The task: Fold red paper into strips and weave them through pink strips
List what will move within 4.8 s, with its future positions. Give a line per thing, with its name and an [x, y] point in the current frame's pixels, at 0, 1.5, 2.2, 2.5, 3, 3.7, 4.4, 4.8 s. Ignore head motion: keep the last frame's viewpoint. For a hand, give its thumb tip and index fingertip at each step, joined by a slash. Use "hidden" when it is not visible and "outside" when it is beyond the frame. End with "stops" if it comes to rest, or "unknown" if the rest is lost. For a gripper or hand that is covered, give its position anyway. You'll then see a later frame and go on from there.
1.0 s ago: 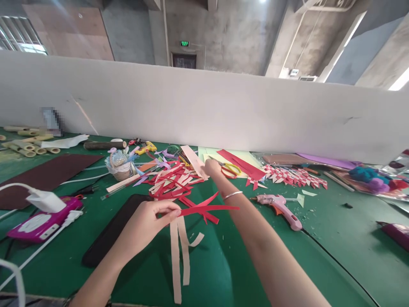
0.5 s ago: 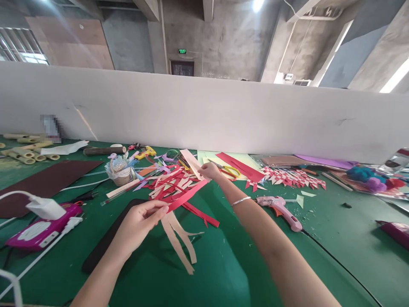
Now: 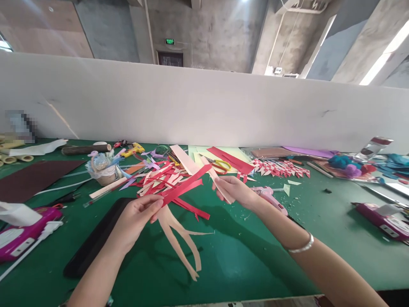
bunch of interlaced red and pink paper strips: [171, 213] [170, 218] [169, 219] [171, 219] [172, 219] [175, 219] [192, 213] [197, 217]
folded pink paper strip: [216, 179] [223, 200] [223, 201] [224, 201] [225, 202] [223, 201] [212, 215] [215, 217]
left hand: [164, 200]/[164, 201] [164, 202]/[165, 202] [164, 201]/[166, 201] [166, 200]/[167, 201] [167, 202]/[168, 203] [170, 204]/[170, 202] [187, 197]/[187, 199] [192, 201]/[192, 203]
right hand: [215, 177]/[214, 190] [221, 194]/[220, 212] [222, 196]/[220, 214] [223, 195]/[221, 214] [224, 195]/[222, 213] [223, 196]/[221, 214] [212, 212]/[218, 229] [211, 203]/[210, 214]

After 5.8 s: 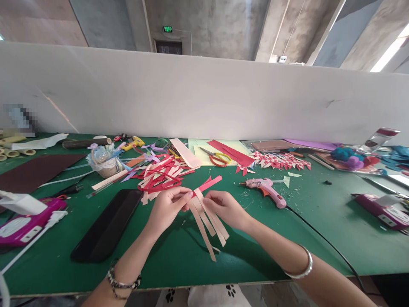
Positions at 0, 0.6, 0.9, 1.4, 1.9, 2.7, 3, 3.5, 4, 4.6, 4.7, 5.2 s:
bunch of interlaced red and pink paper strips: [199, 209] [200, 210] [202, 210] [201, 212] [205, 231] [188, 236] [188, 235] [184, 234] [182, 234] [186, 233] [189, 231] [195, 232]
folded pink paper strip: [212, 215] [214, 218] [216, 219] [214, 217] [216, 234] [191, 227] [192, 226] [189, 226] [187, 226] [190, 225] [194, 223] [202, 223]
folded red paper strip: [183, 199] [183, 199] [183, 199] [183, 199] [183, 199] [183, 199] [183, 199] [183, 199] [183, 199] [183, 199] [183, 199] [194, 194]
left hand: [193, 193]/[194, 196] [194, 196]/[195, 197] [196, 195]/[196, 197] [193, 196]/[193, 198] [194, 221]/[191, 228] [171, 234]/[174, 236] [172, 234]/[172, 234] [172, 243]/[177, 240] [169, 241]/[175, 242] [169, 240]/[177, 242] [171, 240]/[177, 242] [177, 242]/[181, 241]
right hand: [203, 198]/[210, 210] [202, 201]/[203, 210] [199, 192]/[195, 205] [195, 193]/[199, 205] [192, 217]/[201, 228] [193, 224]/[198, 229] [199, 222]/[206, 223] [193, 230]/[191, 225] [189, 241]/[186, 242] [202, 222]/[197, 222] [198, 209]/[194, 204] [207, 198]/[200, 194]

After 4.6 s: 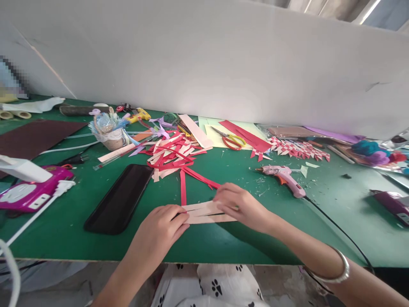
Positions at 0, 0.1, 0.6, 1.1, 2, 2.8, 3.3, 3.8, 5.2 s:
bunch of interlaced red and pink paper strips: [201, 213] [205, 211] [209, 212] [215, 206] [212, 198] [213, 199] [213, 199] [213, 194] [212, 197]
folded pink paper strip: [206, 206] [209, 204] [217, 205] [223, 200] [218, 191] [219, 191] [219, 191] [220, 189] [217, 190]
folded red paper strip: [202, 178] [202, 178] [209, 174] [224, 168] [261, 166] [252, 181] [250, 186] [252, 187] [261, 187]
left hand: [185, 219]/[191, 221] [186, 219]/[191, 220] [192, 220]/[195, 220] [200, 217]/[202, 214] [196, 208]/[199, 201] [200, 213]/[201, 208] [200, 209]/[198, 210] [203, 201]/[202, 203] [195, 211]/[201, 197]
right hand: [219, 204]/[212, 203] [214, 190]/[209, 185] [220, 179]/[213, 175] [237, 171]/[234, 173] [253, 166]/[251, 168] [249, 189]/[245, 189] [249, 187]/[245, 189] [250, 187]/[246, 189] [259, 180]/[257, 185]

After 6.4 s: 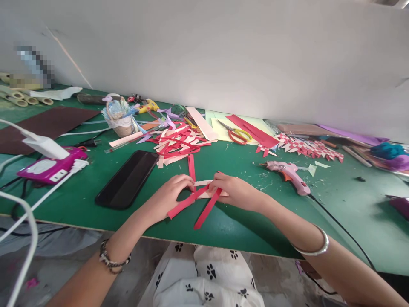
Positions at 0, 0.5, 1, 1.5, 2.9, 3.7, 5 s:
folded red paper strip: [201, 202] [196, 198] [200, 196] [197, 193] [209, 153] stops
left hand: [194, 195]/[197, 195] [198, 200]/[198, 191] [197, 200]/[200, 191] [196, 198]/[199, 186] [192, 197]/[197, 186] [193, 193]/[197, 184] [194, 197]/[199, 183]
right hand: [214, 197]/[211, 195] [206, 195]/[206, 191] [207, 193]/[210, 191] [205, 186]/[207, 192] [205, 195]/[201, 189] [201, 189]/[203, 191] [201, 185]/[203, 190]

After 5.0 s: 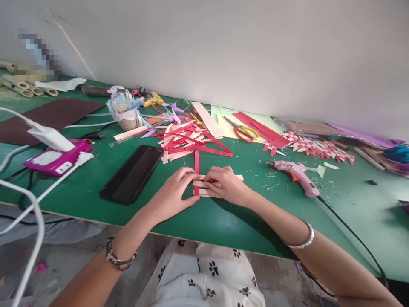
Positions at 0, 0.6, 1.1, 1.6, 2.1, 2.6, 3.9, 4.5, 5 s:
left hand: [199, 194]/[204, 180] [199, 195]/[203, 181] [200, 192]/[205, 181] [201, 191]/[203, 185] [201, 191]/[204, 184] [200, 191]/[202, 184] [200, 189]/[203, 183] [198, 187]/[204, 182] [195, 186]/[202, 183]

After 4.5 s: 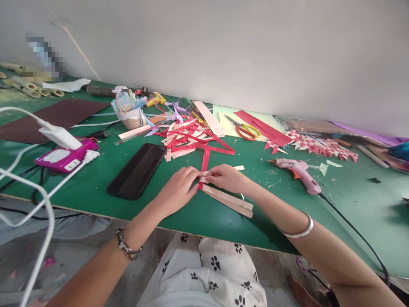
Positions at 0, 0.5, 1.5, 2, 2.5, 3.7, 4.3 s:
left hand: [200, 184]/[206, 179] [198, 183]/[205, 180] [204, 191]/[204, 188] [204, 190]/[204, 188] [205, 191]/[205, 188] [203, 187]/[203, 185] [201, 186]/[202, 184]
right hand: [203, 178]/[213, 187] [207, 176]/[209, 186] [213, 180]/[214, 192] [229, 183]/[216, 195] [212, 201]/[205, 193] [211, 194]/[206, 190] [214, 186]/[220, 193]

